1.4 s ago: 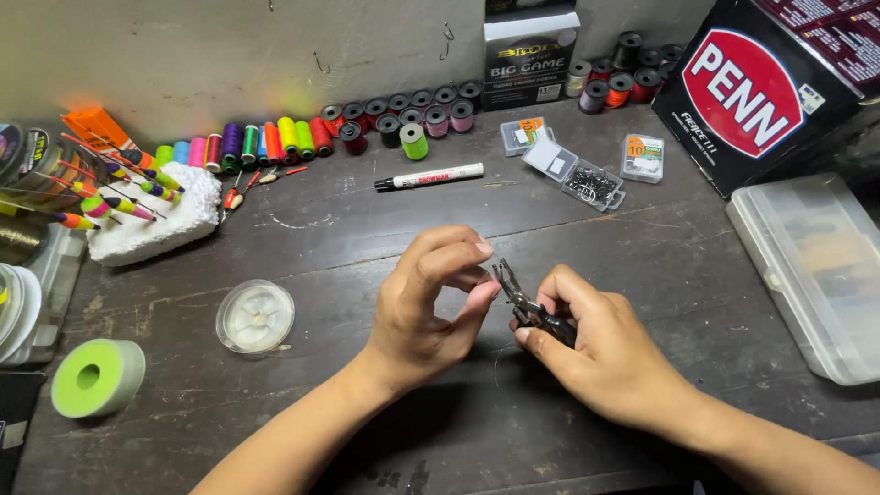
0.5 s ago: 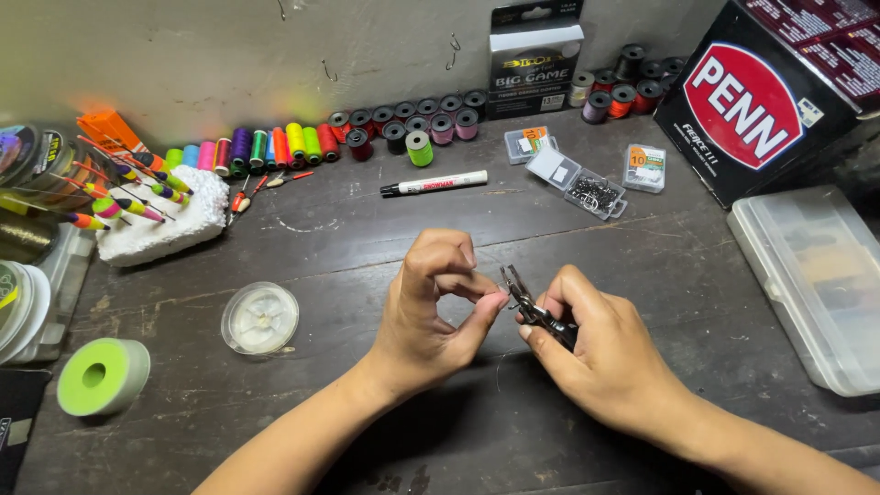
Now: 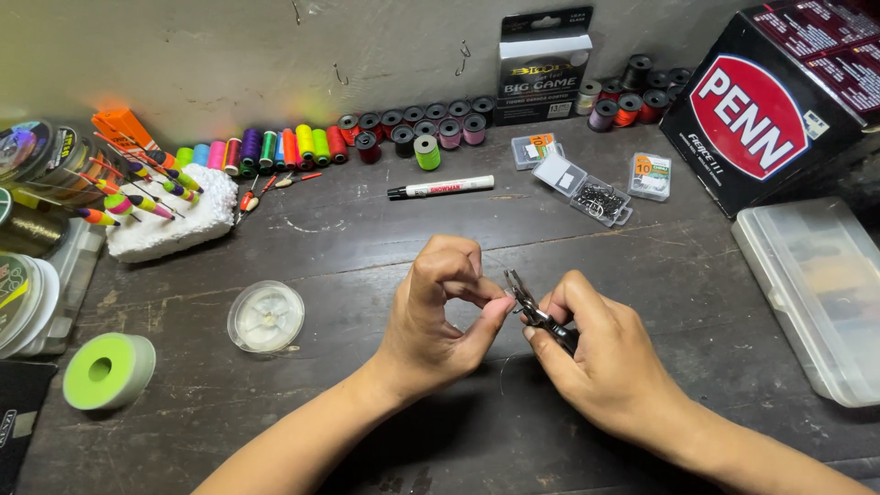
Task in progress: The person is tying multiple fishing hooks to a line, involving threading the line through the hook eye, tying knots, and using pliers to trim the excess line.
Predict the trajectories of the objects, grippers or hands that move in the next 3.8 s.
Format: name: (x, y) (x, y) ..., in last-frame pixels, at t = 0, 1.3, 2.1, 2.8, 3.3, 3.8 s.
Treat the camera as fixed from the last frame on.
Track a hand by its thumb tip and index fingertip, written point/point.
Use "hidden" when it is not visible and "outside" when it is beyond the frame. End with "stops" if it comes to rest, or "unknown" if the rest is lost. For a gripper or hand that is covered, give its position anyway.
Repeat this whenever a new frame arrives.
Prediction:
black-handled fishing pliers: (536, 316) (533, 307) (554, 293) (650, 299) (632, 330) (632, 330)
clear fishing line with hooks: (513, 304) (512, 302) (512, 294) (437, 231) (428, 233) (444, 229)
left hand: (505, 298)/(469, 278) (506, 295)/(462, 279) (505, 297)/(465, 277) (431, 231)/(376, 205) (420, 237)/(365, 200) (401, 203)/(350, 186)
right hand: (534, 332)/(559, 329) (528, 327)/(549, 319) (530, 299)/(573, 301) (646, 313)/(680, 294) (491, 292)/(476, 239) (505, 259)/(503, 265)

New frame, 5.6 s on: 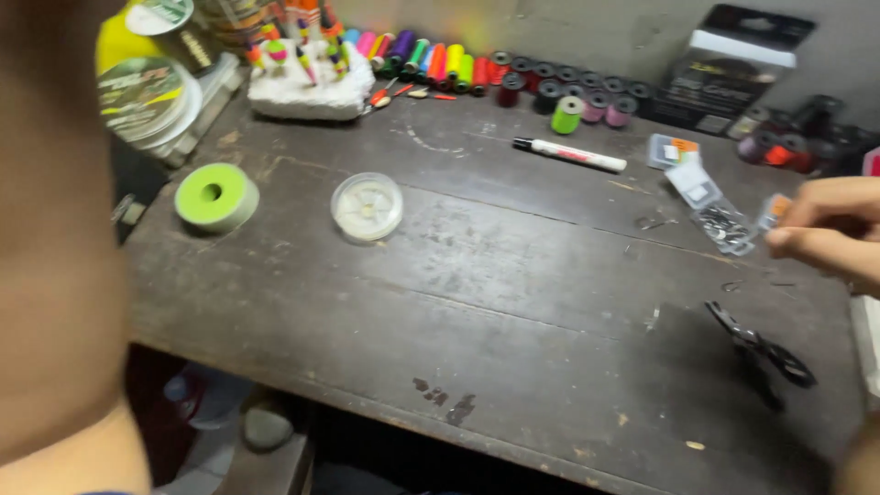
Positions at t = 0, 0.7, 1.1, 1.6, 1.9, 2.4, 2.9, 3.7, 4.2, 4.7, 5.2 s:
clear fishing line with hooks: (653, 223) (644, 129) (709, 123) (667, 173) (687, 173) (670, 188) (675, 188) (665, 180) (641, 196) (657, 195) (648, 199)
left hand: (437, 12)/(400, 31) (681, 20)/(649, 29) (743, 108)/(720, 117) (715, 246)/(749, 96) (671, 191)/(679, 190) (676, 225)/(689, 198) (652, 186)/(656, 210) (639, 180)/(627, 209) (643, 194)/(620, 217) (646, 202)/(648, 204) (636, 205)/(623, 213)
right hand: (766, 242)/(781, 260) (683, 195)/(633, 143) (715, 173)/(735, 109) (668, 173)/(669, 178) (722, 139)/(730, 155) (683, 183)/(690, 185) (762, 147)/(781, 160) (789, 138)/(808, 147) (649, 201)/(652, 189) (688, 171)/(698, 167) (719, 161)/(718, 165)

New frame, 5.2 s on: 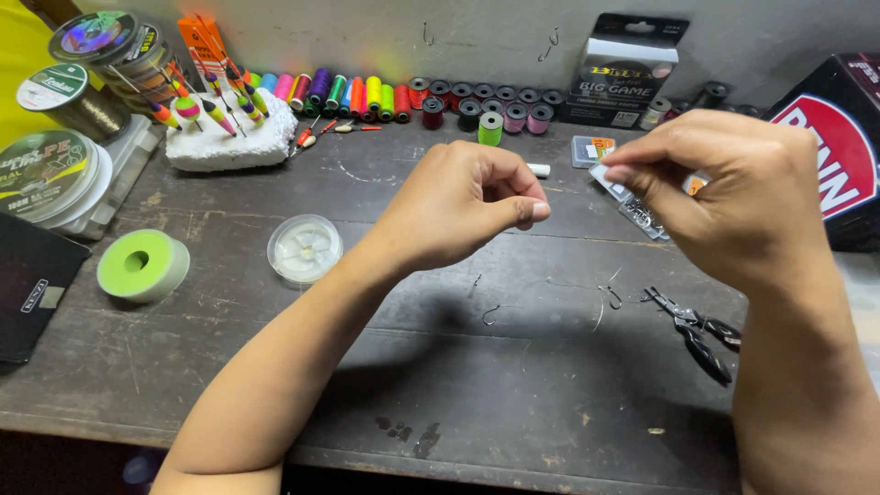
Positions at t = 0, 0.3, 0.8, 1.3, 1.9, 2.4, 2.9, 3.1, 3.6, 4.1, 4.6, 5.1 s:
clear fishing line with hooks: (557, 202) (554, 196) (554, 203) (549, 194) (564, 186) (557, 194) (556, 189) (565, 185) (557, 193) stops
left hand: (547, 209)/(538, 219) (541, 201)/(531, 215) (553, 209)/(541, 214) (547, 200)/(534, 209) (549, 205)/(553, 189) (559, 193)/(562, 182) (554, 180)/(549, 182) (550, 193)/(545, 159) (545, 197)/(545, 204) (543, 198)/(547, 203) (559, 213)/(555, 169) (560, 188)/(551, 186)
right hand: (612, 158)/(611, 161) (638, 141)/(629, 132) (563, 198)/(560, 198) (564, 177)/(561, 187) (596, 165)/(602, 156) (557, 193)/(563, 192) (560, 194)/(561, 183) (593, 159)/(594, 156) (628, 124)/(624, 115) (563, 199)/(567, 186) (568, 177)/(570, 179) (560, 192)/(561, 185)

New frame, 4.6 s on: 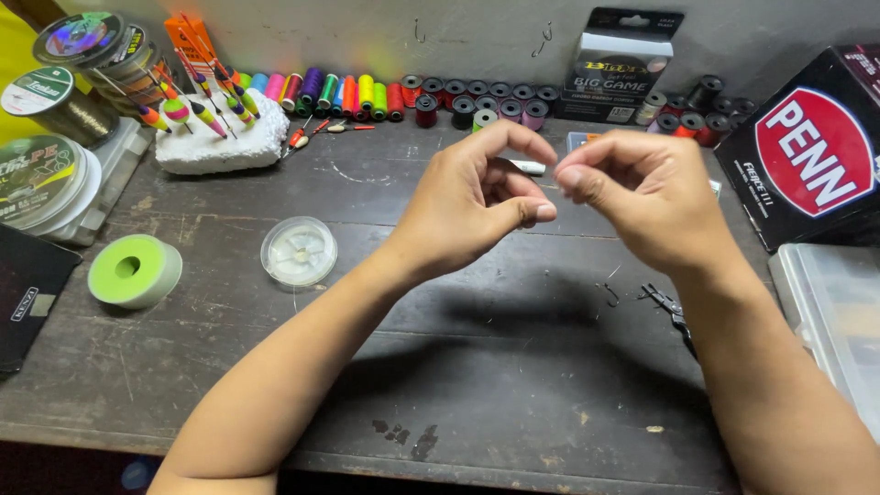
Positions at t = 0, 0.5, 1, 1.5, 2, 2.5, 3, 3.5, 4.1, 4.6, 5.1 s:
clear fishing line with hooks: (555, 195) (552, 189) (547, 204) (549, 204) (543, 230) (536, 239) (537, 242) (543, 252) (539, 254) (552, 234) (549, 232)
left hand: (553, 210)/(548, 166) (554, 185)/(544, 183) (553, 196)/(541, 171) (526, 208)/(478, 179) (532, 214)/(479, 178) (523, 218)/(480, 189) (532, 224)/(484, 205) (542, 248)/(512, 250) (527, 252)/(521, 265) (543, 240)/(483, 208) (534, 230)/(474, 197)
right hand: (562, 174)/(564, 176) (554, 189)/(555, 181) (551, 209)/(547, 203) (619, 173)/(616, 179) (568, 250)/(584, 189) (562, 264)/(617, 236) (550, 262)/(609, 242) (548, 254)/(539, 201) (536, 264)/(526, 239) (627, 197)/(645, 201) (575, 228)/(571, 215)

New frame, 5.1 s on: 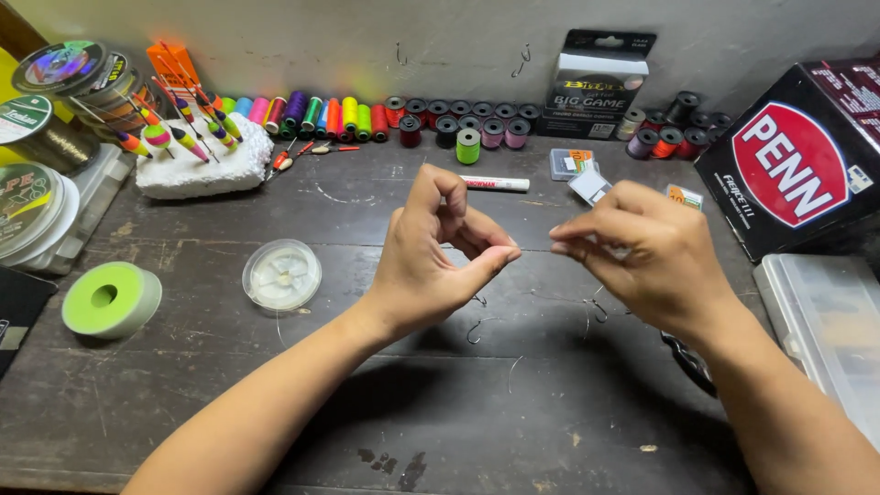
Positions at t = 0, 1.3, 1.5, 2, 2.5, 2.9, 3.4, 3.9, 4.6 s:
clear fishing line with hooks: (532, 250) (531, 274) (531, 274) (531, 252) (532, 251) (527, 252) (533, 267) stops
left hand: (516, 249)/(453, 217) (526, 273)/(483, 251) (527, 274)/(506, 260) (519, 257)/(459, 225) (517, 259)/(459, 225) (513, 256)/(454, 219) (517, 256)/(455, 222) (524, 274)/(474, 243) (521, 273)/(483, 253)
right hand: (558, 245)/(554, 232) (537, 274)/(525, 216) (534, 277)/(515, 240) (618, 196)/(621, 201) (556, 242)/(560, 230) (627, 221)/(626, 213) (549, 283)/(572, 224) (542, 272)/(532, 221) (541, 263)/(543, 254)

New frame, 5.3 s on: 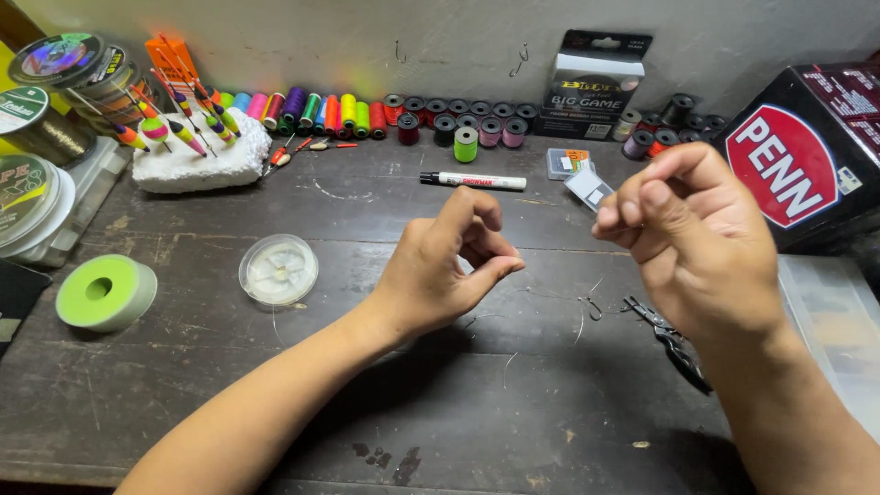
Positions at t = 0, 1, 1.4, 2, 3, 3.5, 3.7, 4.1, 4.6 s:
clear fishing line with hooks: (535, 258) (537, 235) (530, 231) (530, 235) (519, 218) (514, 208) (511, 209) (518, 231) (515, 202)
left hand: (520, 265)/(487, 233) (470, 249)/(503, 236) (495, 239)/(496, 249) (499, 223)/(452, 261) (504, 216)/(518, 252) (506, 209)/(528, 213) (507, 207)/(527, 206) (517, 209)/(529, 202) (472, 172)/(479, 181)
right hand: (650, 189)/(655, 184) (615, 235)/(603, 223) (616, 184)/(625, 193) (595, 207)/(662, 250) (687, 124)/(676, 156) (673, 128)/(662, 144) (623, 173)/(607, 210) (506, 246)/(499, 254) (553, 228)/(550, 231)

